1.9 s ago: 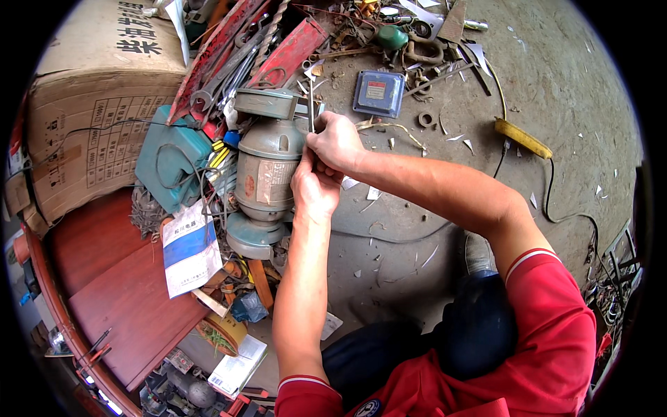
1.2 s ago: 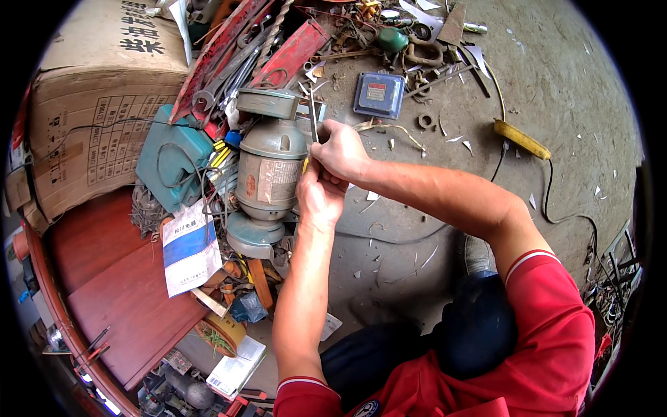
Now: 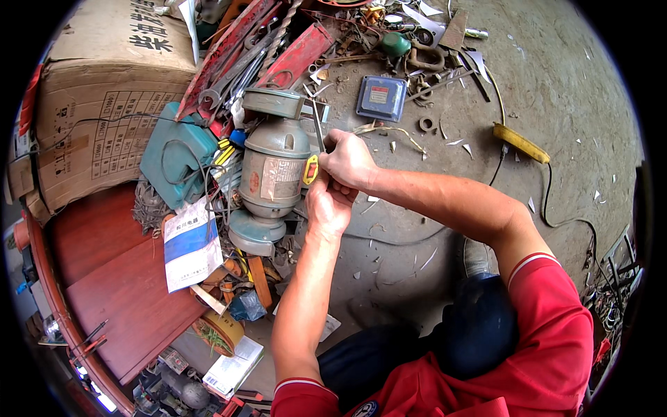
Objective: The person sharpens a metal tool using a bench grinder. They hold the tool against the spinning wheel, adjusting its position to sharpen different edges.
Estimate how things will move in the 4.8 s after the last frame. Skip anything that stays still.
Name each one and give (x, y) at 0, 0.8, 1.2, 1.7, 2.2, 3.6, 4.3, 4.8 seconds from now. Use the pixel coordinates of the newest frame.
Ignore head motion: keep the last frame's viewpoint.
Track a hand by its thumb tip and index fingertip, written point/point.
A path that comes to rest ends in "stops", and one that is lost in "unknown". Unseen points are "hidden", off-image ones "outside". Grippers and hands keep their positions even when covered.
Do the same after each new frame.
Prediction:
left hand: (319, 164)/(334, 167) (321, 171)/(335, 174) (323, 175)/(334, 180) stops

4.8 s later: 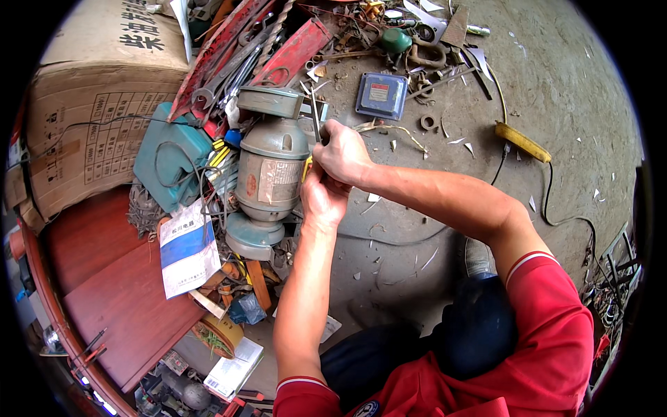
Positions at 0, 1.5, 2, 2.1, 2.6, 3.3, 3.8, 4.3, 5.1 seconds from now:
steel scissor-like blade tool: (316, 125) (313, 108) (314, 110) (314, 111) (314, 117) (316, 126) (318, 133) (318, 136) (319, 142)
left hand: (313, 157)/(329, 147) (311, 138)/(328, 127) (310, 139)/(327, 128) (310, 141)/(327, 130) (311, 148)/(327, 135) (315, 160)/(329, 146) (319, 167)/(334, 154) (321, 172)/(336, 162) (326, 179)/(337, 168)
right hand: (319, 148)/(325, 141) (316, 128)/(320, 122) (314, 130)/(320, 125) (314, 132)/(320, 126) (314, 137)/(322, 131) (319, 148)/(324, 142) (322, 155)/(327, 149) (323, 160)/(329, 153) (319, 169)/(329, 159)

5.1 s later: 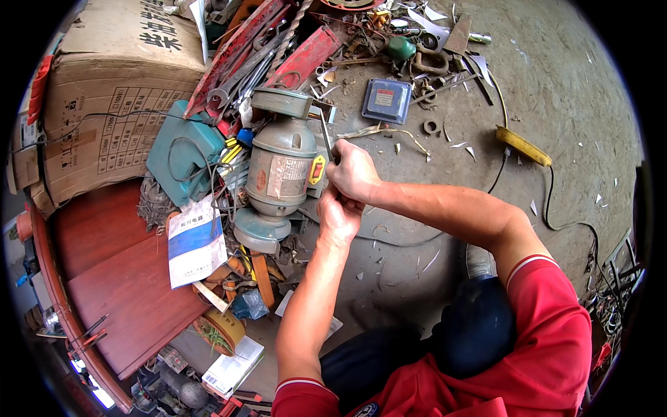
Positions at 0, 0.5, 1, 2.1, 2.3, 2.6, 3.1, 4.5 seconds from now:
steel scissor-like blade tool: (327, 143) (326, 145) (326, 144) (327, 135) (327, 133) (325, 130) (325, 122) (322, 107)
left hand: (332, 179)/(343, 169) (334, 180)/(345, 176) (336, 180)/(343, 181) (332, 170)/(339, 172) (332, 166)/(340, 169) (330, 163)/(340, 161) (325, 155)/(339, 144) (324, 138)/(339, 127)
right hand: (326, 168)/(336, 159) (325, 169)/(336, 161) (325, 169)/(337, 160) (330, 158)/(336, 151) (331, 154)/(336, 148) (330, 150)/(336, 146) (328, 141)/(335, 136) (327, 126)/(331, 123)

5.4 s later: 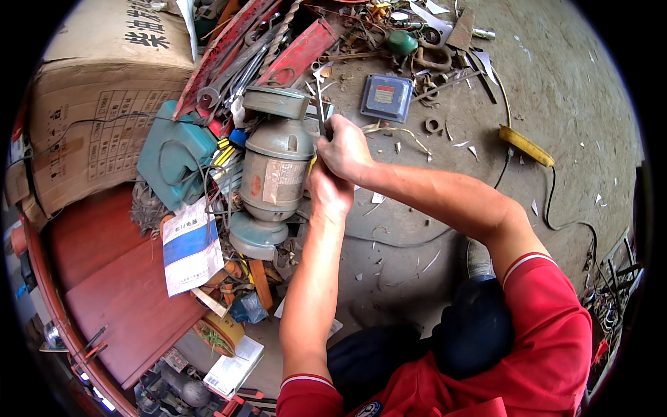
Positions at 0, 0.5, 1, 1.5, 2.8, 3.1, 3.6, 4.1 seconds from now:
steel scissor-like blade tool: (321, 119) (323, 132) (324, 140) (325, 142) (341, 149) (335, 148) (334, 148) (333, 143)
left hand: (318, 149)/(335, 136) (321, 162)/(337, 149) (324, 170)/(342, 158) (325, 175)/(343, 162) (331, 183)/(343, 200) (334, 185)/(354, 188) (335, 180)/(345, 189) (336, 176)/(357, 181)
right hand: (323, 139)/(330, 132) (326, 155)/(333, 148) (330, 163)/(335, 154) (330, 166)/(335, 158) (336, 174)/(333, 174) (333, 172)/(340, 173) (337, 166)/(330, 173) (336, 155)/(334, 155)

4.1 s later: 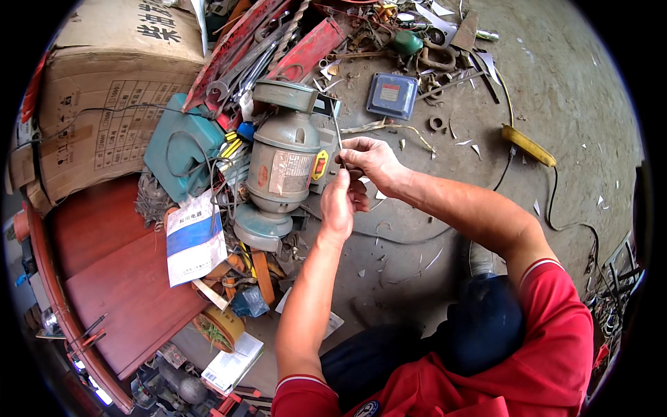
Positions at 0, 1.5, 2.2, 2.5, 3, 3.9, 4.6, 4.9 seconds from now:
steel scissor-like blade tool: (339, 138) (329, 124) (328, 117) (328, 113) (326, 107) (327, 112) (327, 122) (327, 125)
left hand: (341, 170)/(361, 175) (342, 158)/(339, 171) (339, 148)/(337, 160) (338, 144)/(336, 159) (333, 135)/(336, 149) (335, 142)/(336, 157) (338, 153)/(338, 162) (340, 156)/(338, 164)
right hand: (341, 149)/(339, 149) (329, 145)/(332, 141) (327, 135)/(331, 132) (327, 132)/(331, 128) (323, 124)/(329, 118) (325, 130)/(333, 126) (326, 141)/(331, 134) (326, 145)/(331, 138)

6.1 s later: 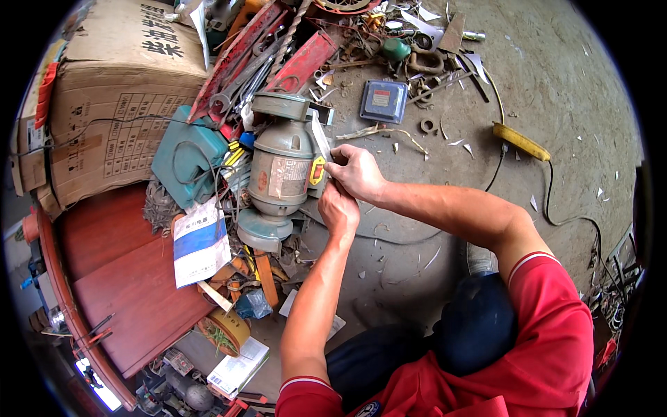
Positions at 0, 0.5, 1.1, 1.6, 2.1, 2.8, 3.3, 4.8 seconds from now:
steel scissor-like blade tool: (323, 145) (324, 143) (323, 135) (321, 127) (322, 121) (321, 114) (321, 117) (322, 135)
left hand: (344, 177)/(344, 181) (344, 176)/(345, 183) (343, 169)/(340, 171) (335, 156)/(338, 168) (334, 152)/(334, 164) (333, 141)/(333, 151) (333, 146)/(333, 154) (339, 166)/(338, 169)
right hand: (328, 167)/(332, 158) (329, 163)/(334, 157) (326, 155)/(330, 149) (323, 145)/(327, 140) (323, 141)/(328, 135) (319, 132)/(326, 124) (319, 135)/(327, 127) (324, 157)/(331, 146)

